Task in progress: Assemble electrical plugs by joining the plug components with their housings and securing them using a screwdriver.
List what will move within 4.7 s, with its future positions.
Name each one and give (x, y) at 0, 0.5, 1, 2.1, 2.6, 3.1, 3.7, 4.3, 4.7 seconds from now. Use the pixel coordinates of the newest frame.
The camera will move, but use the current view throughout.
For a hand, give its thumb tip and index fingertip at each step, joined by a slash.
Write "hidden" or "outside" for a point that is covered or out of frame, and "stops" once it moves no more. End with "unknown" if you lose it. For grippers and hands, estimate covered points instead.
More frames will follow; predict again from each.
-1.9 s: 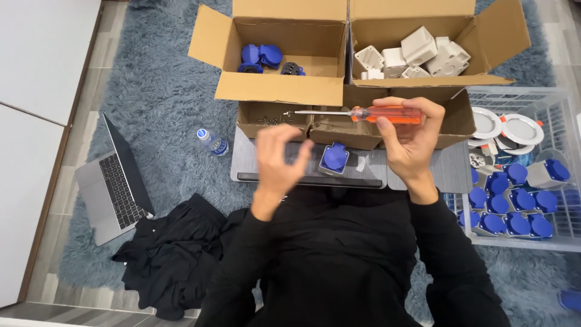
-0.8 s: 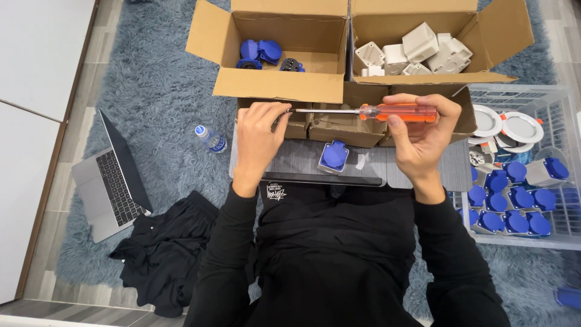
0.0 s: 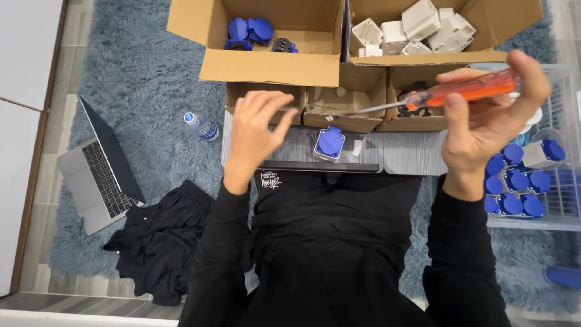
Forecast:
orange-handled screwdriver: (431, 98) (424, 116) (407, 113) (391, 100) (393, 106) (387, 103) (391, 100) (390, 108) (390, 104)
small metal screw: (330, 118) (349, 150) (353, 144) stops
left hand: (293, 110)/(291, 100) (324, 157)/(340, 135) (342, 160)/(337, 130) stops
right hand: (452, 90)/(510, 57) (436, 104)/(472, 71) (410, 106)/(439, 73) (391, 109)/(402, 57) (371, 115)/(397, 65) (382, 105)/(397, 59) (367, 105)/(410, 57) (393, 115)/(404, 61) (365, 108)/(402, 61)

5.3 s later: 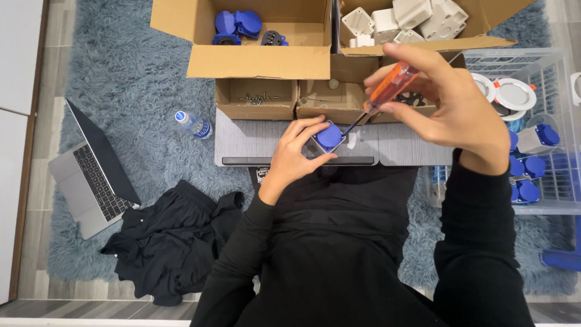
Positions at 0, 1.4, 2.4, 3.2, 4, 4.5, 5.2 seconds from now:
orange-handled screwdriver: (379, 98) (378, 95) (375, 96) (372, 99) (381, 74) (327, 64) (324, 77)
white socket housing with blue lid: (328, 137) (328, 138) (328, 137) (329, 136) (324, 125) stops
left hand: (337, 155)/(329, 124) (337, 156)/(329, 125) (336, 156)/(327, 125) (338, 154)/(327, 123) (334, 142)/(322, 114) (333, 140)/(321, 118) (341, 145)/(323, 119)
right hand: (384, 107)/(386, 46) (352, 102)/(383, 49) (348, 105)/(382, 50) (350, 119)/(375, 66) (387, 99)/(363, 63) (341, 62)/(365, 33) (335, 83)/(355, 63)

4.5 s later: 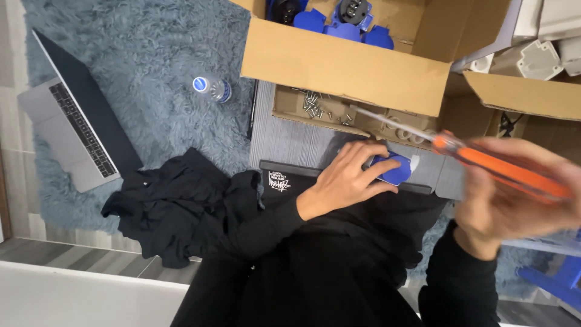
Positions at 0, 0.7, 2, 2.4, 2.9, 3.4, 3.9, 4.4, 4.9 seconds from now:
orange-handled screwdriver: (463, 152) (452, 170) (520, 259) (525, 271) (524, 297) (549, 306) (572, 301) (560, 281) (544, 265)
white socket housing with blue lid: (391, 169) (399, 182) (399, 192) (399, 192) (399, 192) (399, 192) (400, 192) (393, 185) (399, 186)
small metal screw: hidden (359, 134) (391, 219) (399, 234) (394, 265) (413, 278) (452, 272) (462, 270) (476, 269)
left hand: (399, 189)/(395, 162) (410, 205)/(403, 173) (390, 225)/(396, 217) (389, 232)/(400, 229) (385, 255)/(394, 260) (406, 276)/(411, 269) (400, 216)/(415, 190) (389, 200)/(405, 176) (398, 204)/(409, 176)
right hand: (482, 153)/(562, 163) (457, 172)/(518, 189) (564, 281)/outside (569, 294)/outside (553, 312)/outside outside (580, 286)/outside (555, 265)/outside (506, 242)/outside

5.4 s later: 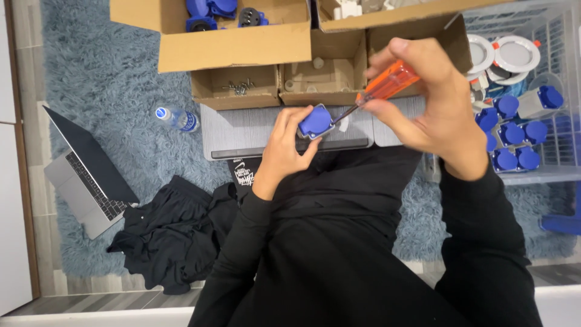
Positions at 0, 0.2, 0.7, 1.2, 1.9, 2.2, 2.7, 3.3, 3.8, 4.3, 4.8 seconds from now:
orange-handled screwdriver: (378, 91) (381, 87) (377, 92) (362, 90) (355, 84) (360, 89) (358, 93) (363, 96) (356, 93) stops
right hand: (364, 101)/(394, 46) (386, 98)/(408, 34) (356, 107)/(399, 48) (357, 102)/(374, 44) (354, 94)/(357, 38) (340, 92)/(361, 46) (370, 97)/(353, 42) (334, 116)/(363, 53) (344, 104)/(345, 55) (358, 107)/(344, 50) (330, 106)/(345, 63)

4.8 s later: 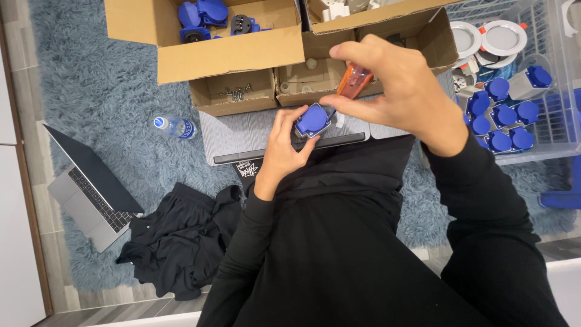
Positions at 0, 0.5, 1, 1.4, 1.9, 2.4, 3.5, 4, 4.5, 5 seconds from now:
orange-handled screwdriver: (349, 88) (352, 90) (349, 84) (347, 90) (344, 91) (345, 97) (416, 92) (389, 110) (361, 115) (333, 108)
white socket housing with blue lid: (312, 121) (311, 121) (311, 121) (312, 121) (312, 121) (312, 121) (311, 123) (309, 126) (325, 133) (372, 122)
left hand: (317, 136)/(306, 108) (316, 136)/(305, 107) (316, 136)/(306, 108) (317, 135)/(306, 108) (317, 136)/(306, 108) (316, 136)/(305, 107) (322, 136)/(305, 107) (317, 138)/(302, 112) (333, 151)/(316, 118) (354, 128)/(362, 97)
right hand: (323, 100)/(333, 58) (361, 97)/(332, 57) (328, 97)/(347, 45) (361, 93)/(329, 51) (325, 103)/(329, 61) (345, 107)/(335, 73) (440, 84)/(483, 65) (403, 111)/(425, 95) (378, 122)/(387, 109) (391, 125)/(376, 96)

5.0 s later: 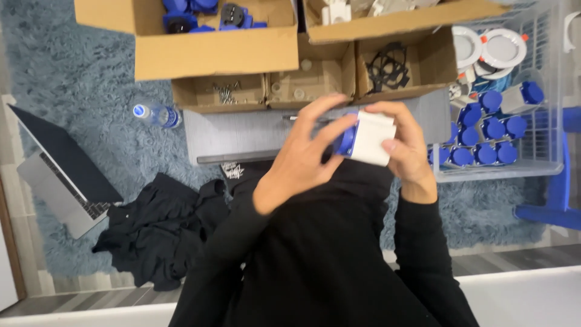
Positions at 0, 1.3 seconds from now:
white socket housing with blue lid: (365, 137) (303, 94)
left hand: (345, 142)/(357, 115) (222, 211)/(244, 208)
right hand: (384, 141)/(372, 106) (314, 116)/(307, 65)

